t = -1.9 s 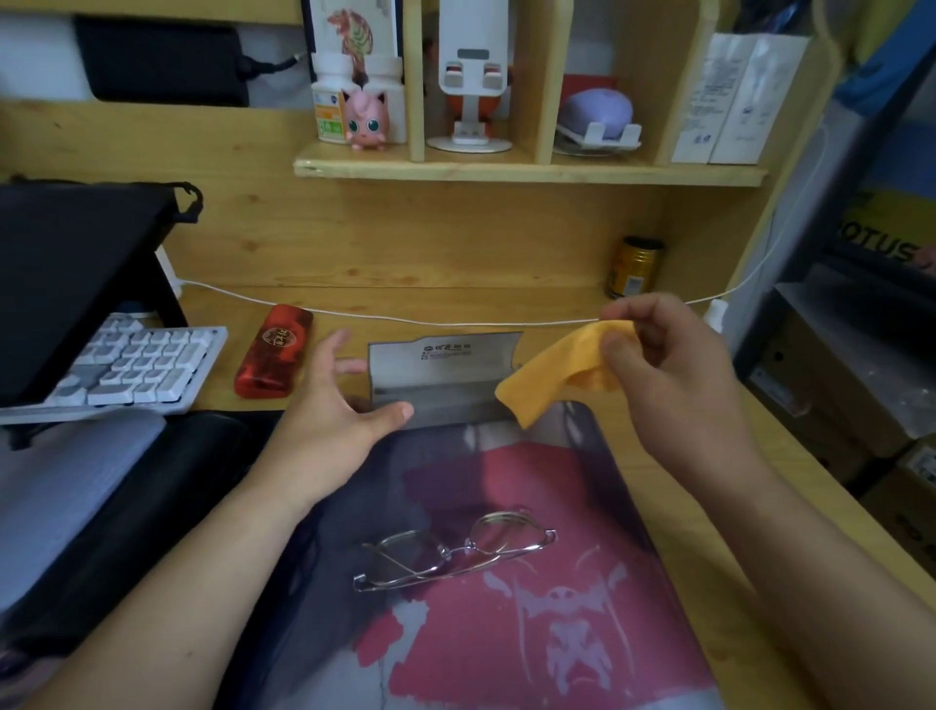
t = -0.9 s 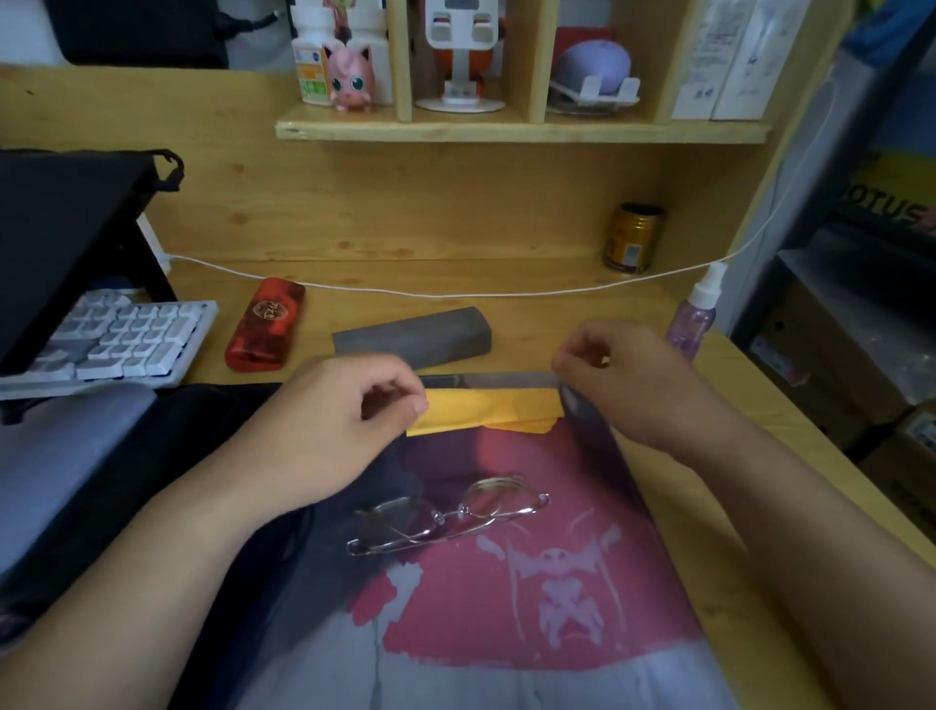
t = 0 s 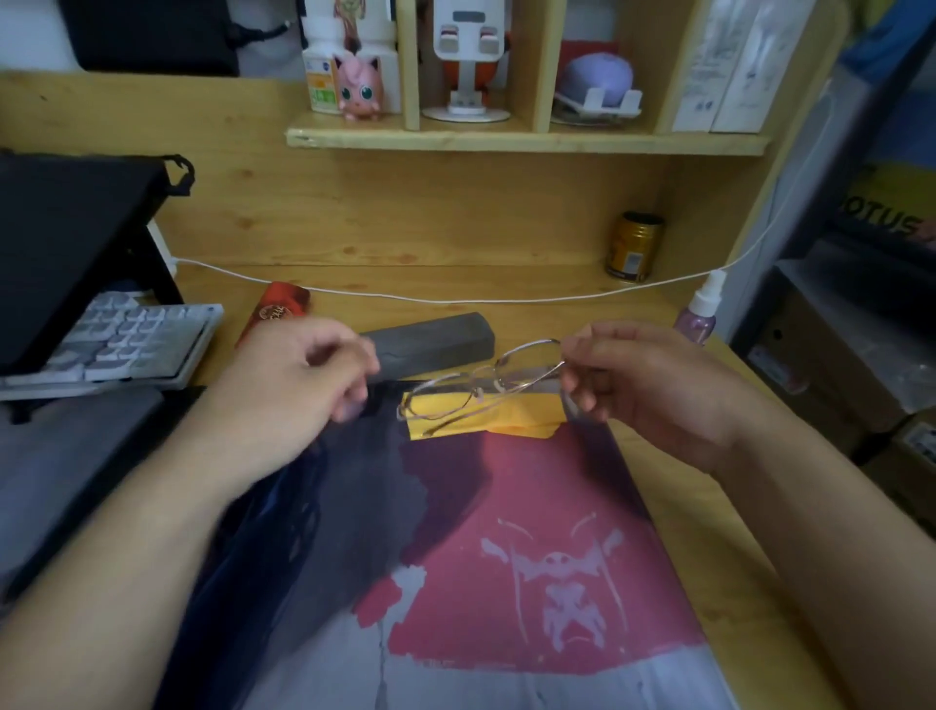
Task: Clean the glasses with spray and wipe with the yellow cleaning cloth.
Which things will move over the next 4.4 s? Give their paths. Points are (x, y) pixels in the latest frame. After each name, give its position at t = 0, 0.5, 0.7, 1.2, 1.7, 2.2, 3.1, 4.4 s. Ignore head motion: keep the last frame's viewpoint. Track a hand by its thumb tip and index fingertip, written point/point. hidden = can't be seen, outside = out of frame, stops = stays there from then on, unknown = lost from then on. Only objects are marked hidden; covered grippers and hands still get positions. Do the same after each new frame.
metal-framed glasses: (486, 385) (501, 386) (503, 385) (493, 377) (464, 429) (465, 428) (377, 337) (439, 360)
purple spray bottle: (698, 315) (698, 315) (698, 315) (698, 315) (681, 364) (685, 339) (547, 418) (543, 459)
left hand: (365, 345)/(378, 373) (451, 396)/(454, 382) (450, 404)/(460, 402) (405, 346)/(422, 344) (391, 327)/(410, 312) (394, 339)/(405, 332) (253, 289)/(268, 286) (328, 308)/(339, 303)
right hand: (558, 350)/(560, 371) (567, 353)/(578, 369) (572, 356)/(589, 368) (568, 397)/(557, 395) (710, 260)/(695, 274) (701, 276)/(680, 276) (522, 342)/(484, 338) (523, 357)/(484, 395)

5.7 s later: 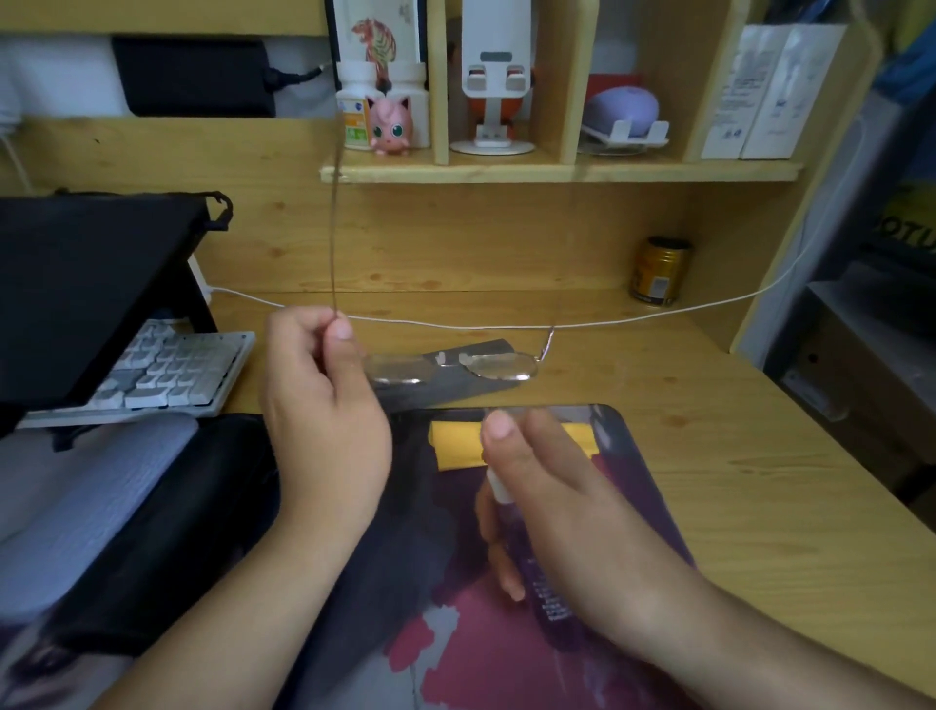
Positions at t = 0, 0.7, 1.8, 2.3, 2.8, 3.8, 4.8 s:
yellow cleaning cloth: (471, 444) (471, 444) (471, 444) (471, 444) (471, 444) (520, 446) (551, 458)
metal-framed glasses: (445, 363) (515, 361) (527, 382) (489, 360) (491, 364) (439, 470) (482, 541)
purple spray bottle: (534, 556) (497, 494) (522, 476) (603, 453) (683, 394) (761, 370) (761, 370)
left hand: (336, 322)/(346, 326) (422, 372)/(431, 382) (435, 386)/(440, 392) (403, 377)/(406, 376) (403, 384)/(405, 378) (407, 351)/(422, 366) (469, 408)/(486, 411)
right hand: (490, 410)/(489, 470) (504, 392)/(495, 510) (522, 381)/(516, 479) (611, 324)/(577, 423) (707, 281)/(664, 353) (574, 449)/(567, 434) (595, 475)/(591, 465)

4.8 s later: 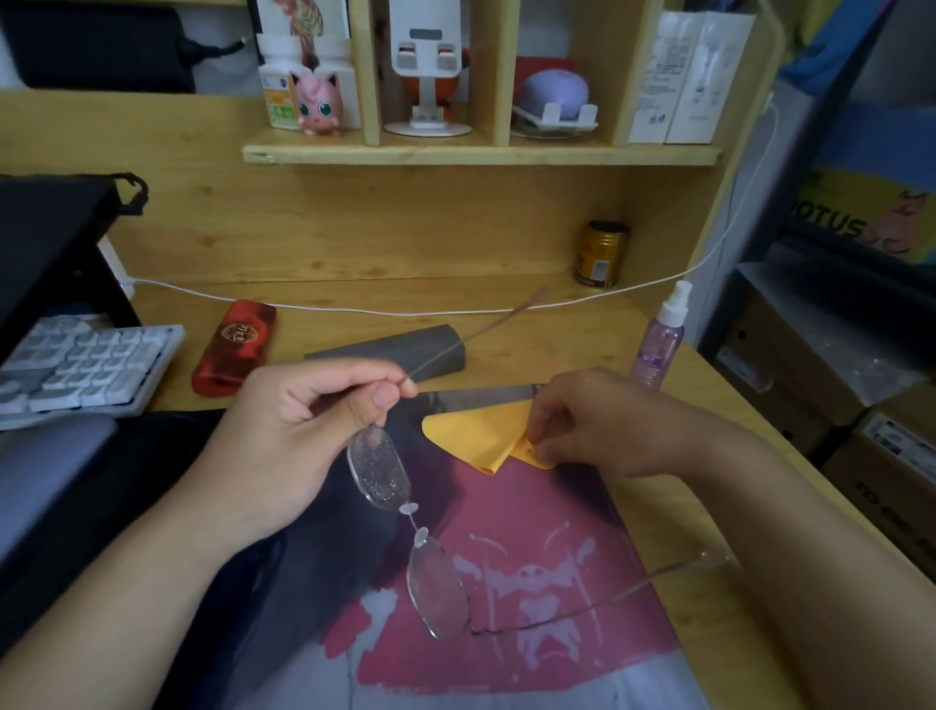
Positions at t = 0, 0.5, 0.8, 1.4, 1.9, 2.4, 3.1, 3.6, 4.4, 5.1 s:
yellow cleaning cloth: (487, 436) (504, 429) (487, 432) (492, 412) (495, 413) (546, 350) (445, 317) (539, 380) (474, 385) (502, 313)
metal-framed glasses: (412, 520) (421, 506) (421, 507) (424, 503) (424, 507) (407, 474) (395, 463) (392, 454) (394, 437) (388, 430)
left hand: (397, 390)/(415, 392) (400, 379)/(418, 377) (397, 376)/(413, 371) (396, 377)/(417, 372) (394, 383)/(421, 372) (355, 343)/(377, 338) (335, 339)/(359, 325) (324, 328)/(347, 312) (312, 323)/(332, 306) (300, 311)/(320, 299)
right hand: (534, 451)/(531, 442) (541, 360)/(534, 379) (519, 448)/(514, 418) (510, 384)/(513, 383) (539, 384)/(548, 399) (506, 151)/(516, 205) (505, 255)/(463, 239) (463, 215)/(524, 253) (436, 282)/(488, 314) (477, 210)/(495, 252)

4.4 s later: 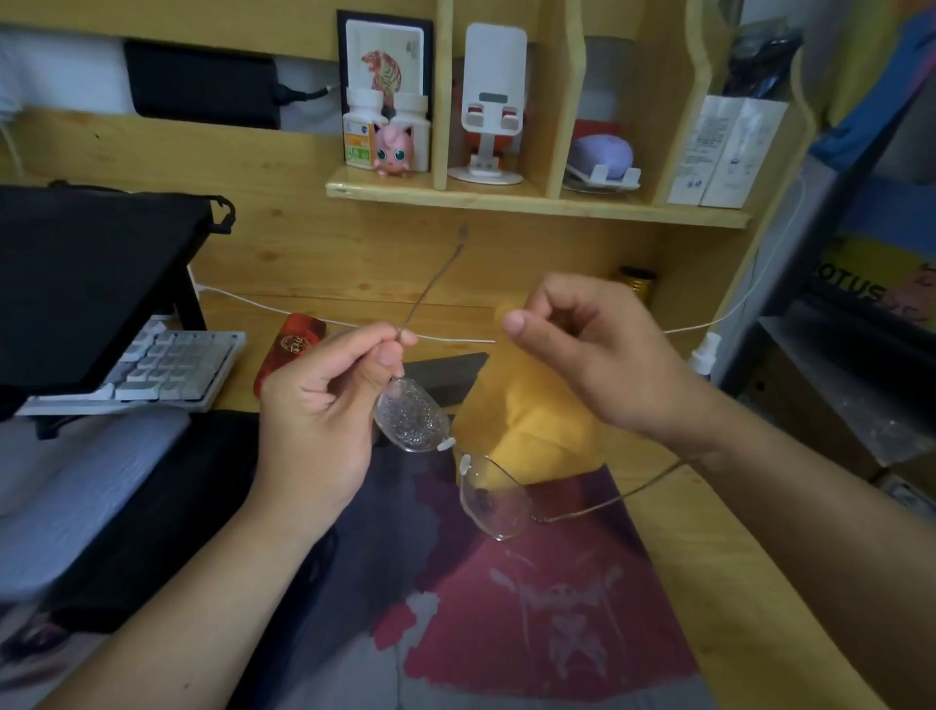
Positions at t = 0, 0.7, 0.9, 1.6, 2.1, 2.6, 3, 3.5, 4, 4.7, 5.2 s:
yellow cleaning cloth: (529, 413) (554, 351) (496, 474) (483, 538) (474, 581) (491, 607) (507, 601) (503, 584) (486, 603) (486, 593) (467, 566)
metal-framed glasses: (455, 452) (451, 445) (451, 451) (478, 481) (471, 472) (473, 480) (479, 481) (474, 467) (479, 489) (477, 483) (451, 460)
left hand: (394, 346)/(412, 333) (386, 335)/(404, 326) (392, 350)/(410, 337) (424, 362)/(438, 357) (415, 353)/(433, 349) (423, 361)/(441, 358) (431, 363)/(449, 360) (414, 348)/(431, 348) (436, 365)/(459, 375) (428, 363)/(446, 370) (391, 335)/(411, 338)
right hand: (502, 320)/(545, 351) (540, 260)/(551, 297) (513, 435)/(515, 462) unknown

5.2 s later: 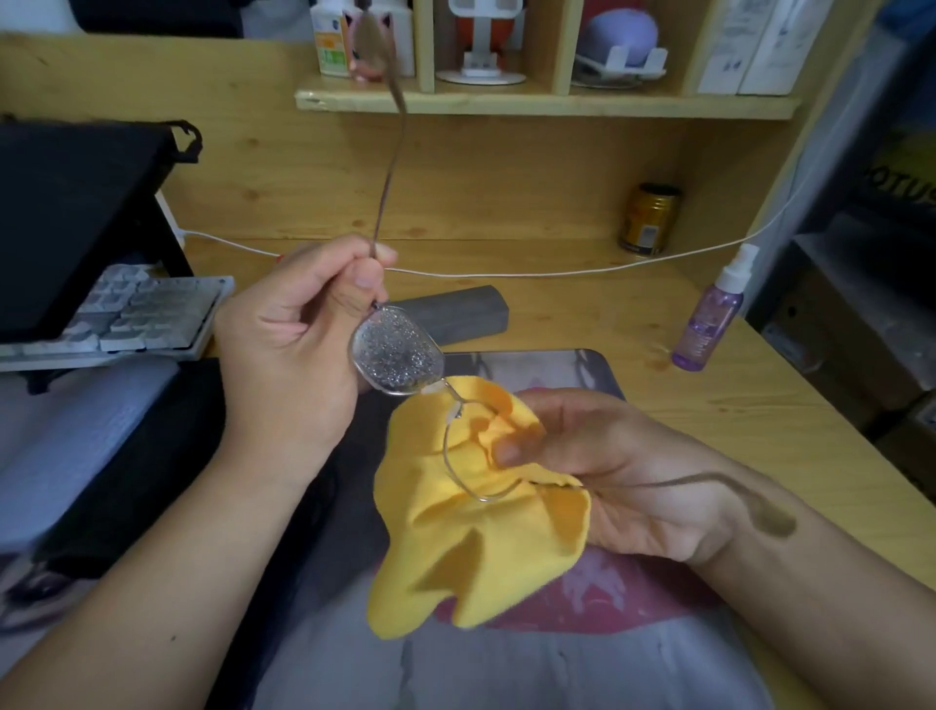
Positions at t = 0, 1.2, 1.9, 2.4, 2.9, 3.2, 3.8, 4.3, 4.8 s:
yellow cleaning cloth: (471, 505) (585, 369) (576, 353) (503, 380) (476, 475) (481, 483) (495, 496) (485, 496) (493, 484)
metal-framed glasses: (449, 394) (480, 420) (504, 441) (502, 450) (500, 484) (490, 486) (486, 486) (479, 496) (494, 486)
left hand: (370, 254)/(393, 255) (421, 286)/(441, 287) (449, 305)/(473, 315) (459, 312)/(482, 311) (489, 336)/(515, 345) (483, 336)/(516, 335) (477, 327)/(495, 321) (483, 339)/(503, 337) (490, 333)/(506, 333)
right hand: (490, 463)/(443, 445) (578, 302)/(602, 210) (605, 237)/(634, 298) (510, 342)/(458, 342) (460, 455)/(449, 419) (471, 437)/(454, 423) (451, 416)/(453, 395) (468, 457)/(492, 410) (463, 418)/(494, 374)

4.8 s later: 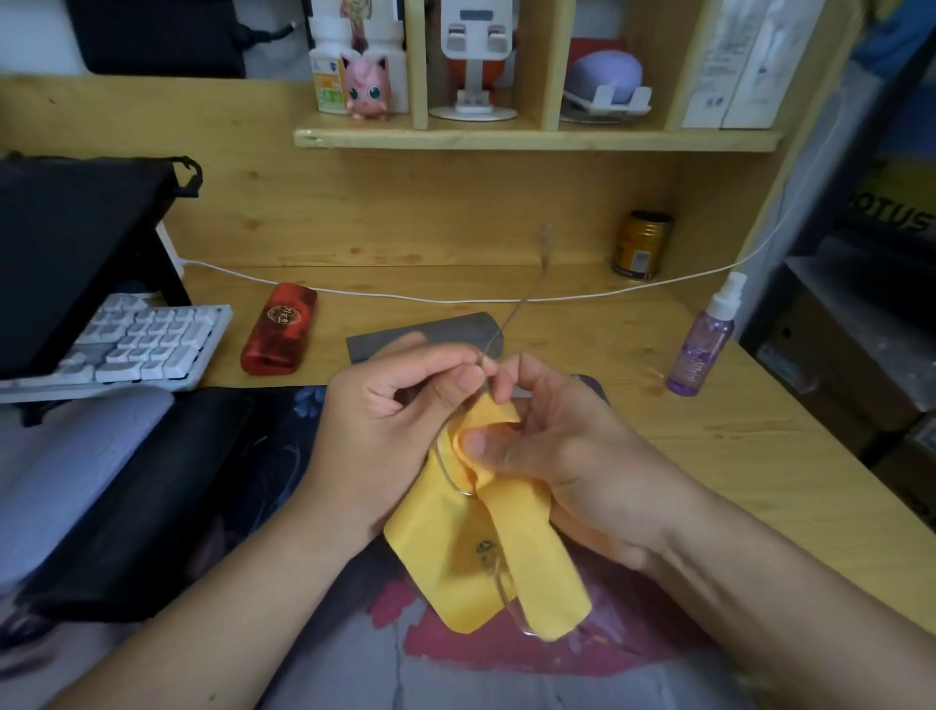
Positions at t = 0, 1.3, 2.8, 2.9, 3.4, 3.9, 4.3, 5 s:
yellow cleaning cloth: (486, 520) (498, 527) (486, 534) (484, 533) (499, 500) (500, 476) (497, 521) (512, 478)
metal-framed glasses: (487, 523) (487, 536) (489, 542) (486, 540) (525, 500) (485, 482) (489, 540) (532, 495)
left hand: (482, 367)/(497, 367) (491, 374)/(511, 381) (501, 373)/(522, 384) (499, 375)/(522, 385) (501, 361)/(520, 358) (436, 337)/(460, 334) (490, 378)/(510, 396) (490, 362)/(511, 361)
right hand: (455, 452)/(486, 408) (446, 512)/(445, 299) (468, 517)/(434, 402) (457, 521)/(426, 384) (473, 436)/(461, 325) (478, 452)/(467, 355) (471, 522)/(421, 432) (476, 417)/(473, 336)

